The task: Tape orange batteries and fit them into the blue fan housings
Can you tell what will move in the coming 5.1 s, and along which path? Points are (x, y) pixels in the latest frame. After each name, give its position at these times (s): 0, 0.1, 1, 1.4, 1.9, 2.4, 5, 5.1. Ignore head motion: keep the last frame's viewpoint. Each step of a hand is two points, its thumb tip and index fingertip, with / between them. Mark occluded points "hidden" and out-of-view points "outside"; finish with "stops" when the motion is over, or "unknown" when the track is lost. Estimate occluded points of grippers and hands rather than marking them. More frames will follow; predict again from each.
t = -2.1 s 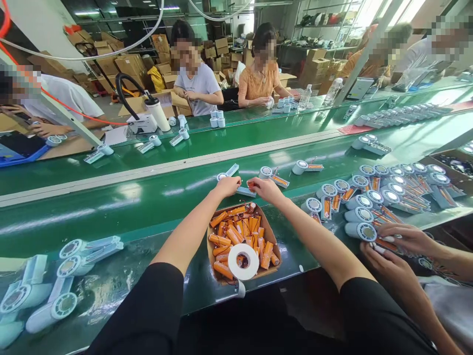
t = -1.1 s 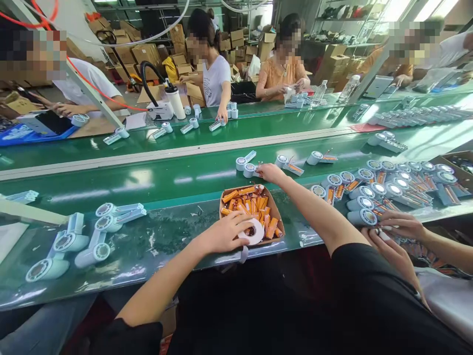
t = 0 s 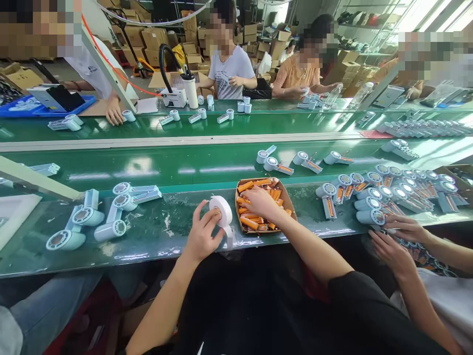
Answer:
white tape roll: (220, 211) (223, 214) (232, 218) (239, 229) (237, 226) (258, 228) (263, 210) (263, 210)
orange battery: hidden (248, 193) (266, 199) (264, 203) (259, 219) (382, 174) hidden hidden
left hand: (218, 226)/(222, 218) (221, 227)/(225, 219) (228, 232)/(237, 224) (228, 236)/(243, 237) (228, 232)/(239, 233) (265, 245)/(268, 232) (261, 168)/(258, 165) (260, 168)/(258, 165)
right hand: (243, 202)/(242, 197) (246, 196)/(242, 190) (269, 200)/(269, 182) (262, 220)/(260, 205) (255, 228)/(251, 215) (354, 181)/(356, 179) (254, 177)/(255, 175) (254, 174)/(255, 172)

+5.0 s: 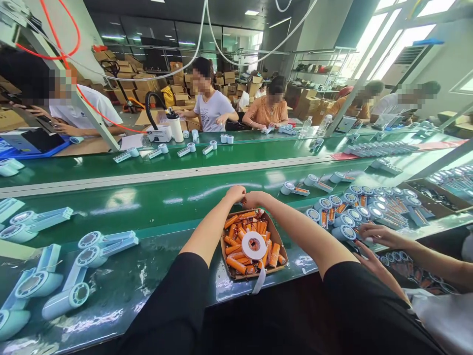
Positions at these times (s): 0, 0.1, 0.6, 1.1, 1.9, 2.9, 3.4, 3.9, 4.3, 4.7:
white tape roll: (253, 246) (253, 246) (253, 246) (228, 237) (204, 255) (231, 260) (237, 285) (192, 269) stops
blue fan housing: (103, 252) (103, 252) (103, 252) (103, 252) (103, 252) (103, 252) (103, 252) (109, 251) (168, 225) (219, 206)
orange battery: hidden hidden hidden hidden hidden (249, 265) hidden hidden hidden (248, 195)
left hand: (247, 197)/(245, 194) (247, 197)/(244, 194) (249, 219)/(249, 212) (224, 254)/(228, 247) (205, 272)/(209, 265) (223, 270)/(237, 265) (243, 305)/(242, 284) (113, 257)/(117, 253) (164, 230)/(172, 230) (212, 209)/(218, 210)
right hand: (241, 207)/(243, 204) (241, 205)/(242, 201) (267, 213)/(262, 214) (241, 287)/(244, 294) (250, 216)/(247, 212) (244, 265)/(242, 249) unknown

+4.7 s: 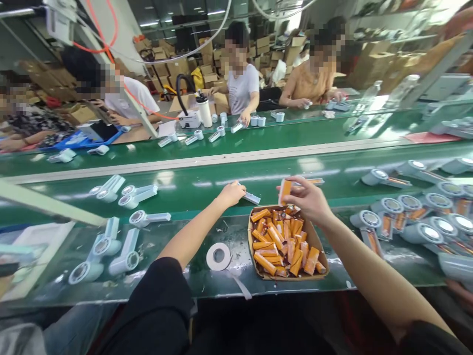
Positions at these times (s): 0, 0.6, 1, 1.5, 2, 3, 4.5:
white tape roll: (218, 256) (218, 256) (218, 256) (218, 256) (225, 257) (234, 260) (254, 269)
blue fan housing: (246, 195) (252, 194) (253, 193) (253, 191) (303, 204) stops
orange battery: (285, 191) (256, 187) (268, 190) (287, 196) (318, 205) stops
orange battery: hidden hidden hidden hidden hidden (270, 254) (279, 244)
left hand: (238, 196)/(245, 198) (252, 188)/(249, 187) (256, 188)/(253, 185) (248, 195)/(250, 188) (216, 266)/(222, 257) (228, 272)/(240, 263) (256, 277)/(264, 268)
right hand: (280, 196)/(283, 180) (254, 192)/(252, 186) (259, 197)/(255, 192) (259, 196)/(256, 193) (248, 258)/(243, 251) (271, 257)/(266, 249) (281, 242)/(281, 230)

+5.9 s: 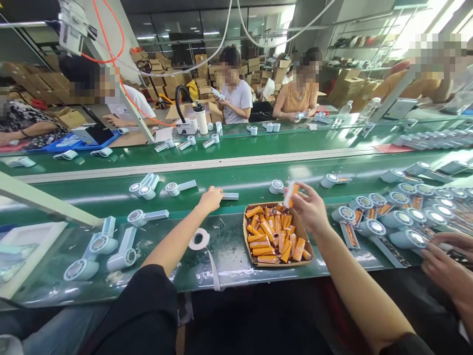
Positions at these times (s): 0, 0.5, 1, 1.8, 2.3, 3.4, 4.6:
white tape roll: (199, 239) (199, 239) (199, 239) (199, 239) (198, 239) (221, 240) (240, 250)
blue fan housing: (222, 196) (229, 198) (228, 200) (233, 196) (281, 189) stops
orange battery: (291, 194) (239, 190) hidden hidden hidden (305, 185) (305, 185)
orange battery: hidden hidden hidden hidden hidden (250, 213) (257, 230)
left hand: (218, 203)/(224, 200) (228, 202)/(227, 197) (233, 196)/(232, 193) (225, 198)/(226, 192) (198, 251)/(201, 246) (216, 254)/(225, 244) (231, 262)/(246, 256)
right hand: (293, 194)/(295, 185) (236, 192)/(236, 184) (238, 200)/(235, 195) (244, 198)/(240, 196) (247, 193)/(251, 189) (254, 214)/(248, 212) (259, 224)/(255, 230)

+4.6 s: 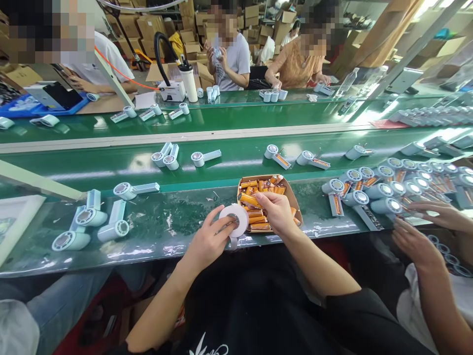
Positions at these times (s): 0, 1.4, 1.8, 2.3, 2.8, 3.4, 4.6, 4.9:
white tape roll: (234, 220) (242, 221) (212, 210) (212, 211) (212, 211) hidden (213, 218) (206, 217)
blue fan housing: (205, 158) (205, 158) (205, 158) (240, 160) (245, 162) hidden (257, 162) (257, 162)
orange battery: (251, 200) (256, 199) (317, 193) (320, 182) (249, 158) hidden (266, 165) (266, 165)
left hand: (225, 230)/(239, 225) (251, 237)/(256, 227) (214, 206)/(215, 198) (234, 167)/(234, 165) (242, 164)/(240, 161) (252, 160)/(249, 157) (212, 232)/(213, 224) (212, 228)/(216, 215)
right hand: (254, 194)/(248, 201) (260, 196)/(261, 190) (319, 193)/(327, 181) (320, 185)/(329, 180) (250, 164)/(242, 158) (243, 173)/(244, 168) (224, 250)/(223, 239) (237, 272)/(242, 274)

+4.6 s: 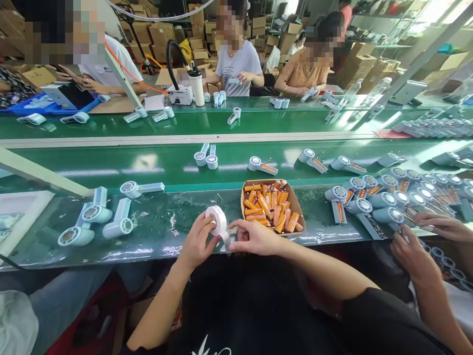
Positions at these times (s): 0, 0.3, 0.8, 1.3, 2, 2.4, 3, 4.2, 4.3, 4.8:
white tape roll: (217, 220) (210, 219) (228, 221) (235, 223) (243, 229) (248, 233) (204, 220) (214, 211) stops
orange battery: hidden hidden hidden (266, 188) (255, 215) (261, 218) (309, 200) (293, 222) (286, 221) (277, 237)
left hand: (215, 234)/(217, 226) (216, 229)/(220, 217) (227, 234)/(234, 227) (232, 234)/(241, 226) (230, 237)/(247, 233) (245, 245)/(253, 237) (205, 226)/(206, 217) (286, 223)/(289, 222) (284, 218)/(282, 220) (286, 219)/(289, 221)
right hand: (227, 252)/(226, 241) (240, 275)/(244, 277) (265, 203)/(261, 200) (269, 191)/(267, 190) (260, 220)/(258, 218) (257, 227)/(254, 213) (310, 200)/(318, 190) (283, 224)/(283, 215) (279, 225)/(278, 217) (278, 242)/(272, 230)

